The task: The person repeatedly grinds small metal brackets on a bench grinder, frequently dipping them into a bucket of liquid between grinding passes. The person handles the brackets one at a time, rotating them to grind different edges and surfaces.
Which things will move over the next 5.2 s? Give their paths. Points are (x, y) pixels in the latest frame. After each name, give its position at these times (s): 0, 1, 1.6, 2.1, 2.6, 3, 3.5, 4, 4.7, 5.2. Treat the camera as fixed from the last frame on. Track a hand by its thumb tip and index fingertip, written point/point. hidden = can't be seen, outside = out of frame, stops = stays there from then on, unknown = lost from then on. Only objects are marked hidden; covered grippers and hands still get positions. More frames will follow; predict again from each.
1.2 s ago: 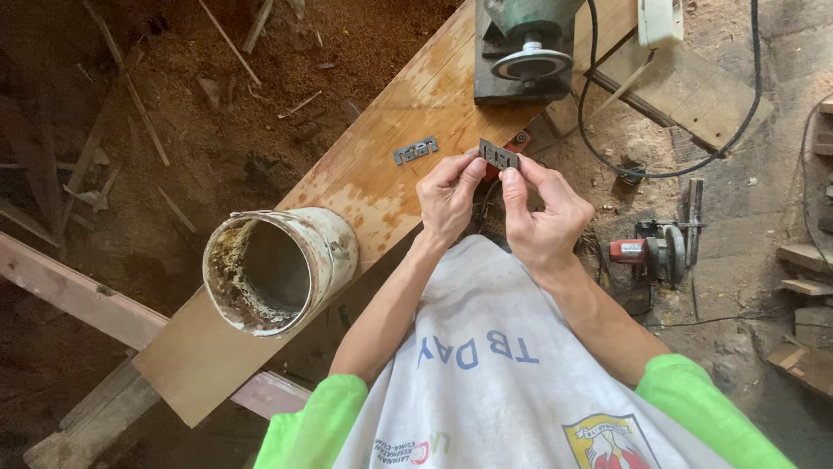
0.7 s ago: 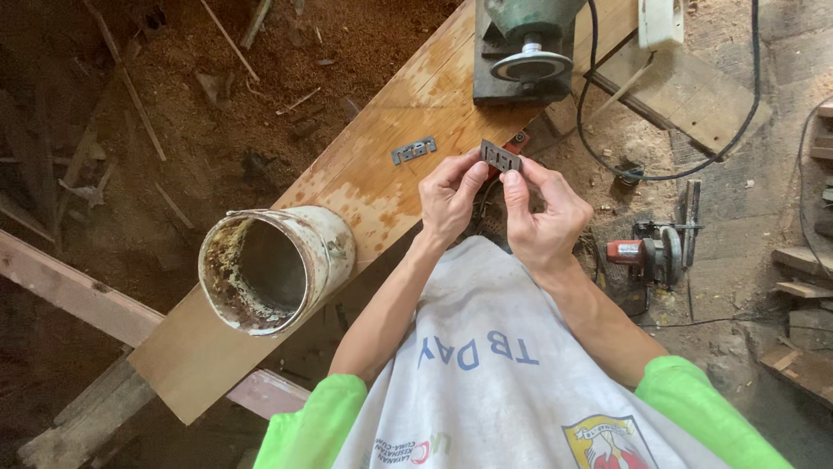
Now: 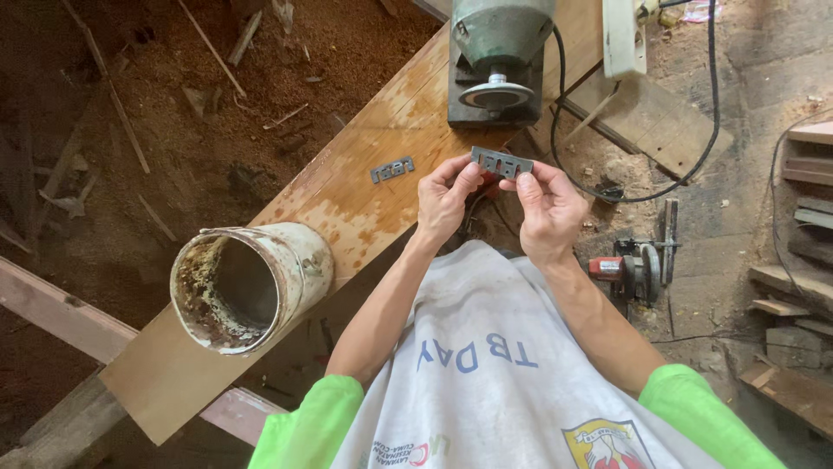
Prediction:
small grey metal bracket: (501, 163) (497, 101) (496, 103) (494, 103) (493, 101) (491, 102) (487, 100) (436, 130) hidden hidden
left hand: (474, 167)/(479, 156) (481, 107)/(480, 99) (483, 109)/(480, 101) (478, 108)/(476, 101) (472, 107)/(475, 101) (469, 104)/(472, 102) (465, 103)/(470, 100) (436, 140)/(438, 126) (481, 219)/(477, 227) (655, 96)/(632, 61)
right hand: (525, 176)/(523, 163) (530, 107)/(525, 99) (531, 105)/(525, 102) (525, 103)/(522, 100) (517, 101)/(523, 104) (513, 101)/(517, 101) (508, 99)/(513, 99) (481, 120)/(486, 125) (531, 176)/(532, 173) (710, 47)/(740, 33)

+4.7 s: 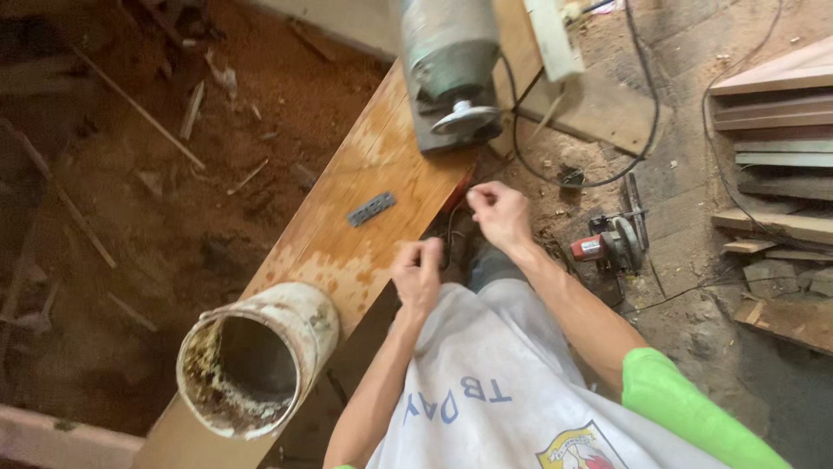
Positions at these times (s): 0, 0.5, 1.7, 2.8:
white power strip: (553, 35) (553, 35) outside (423, 233)
black power cord with plug: (638, 160) (638, 160) (681, 86) (446, 312)
stained white bucket: (254, 358) (254, 358) (254, 358) (211, 413)
left hand: (436, 242)/(435, 250) (560, 97)/(532, 71) (572, 85)/(549, 63) (303, 413)/(309, 403)
right hand: (472, 190)/(473, 188) (596, 44)/(618, 28) (669, 0)/(651, 20) (290, 337)/(297, 319)

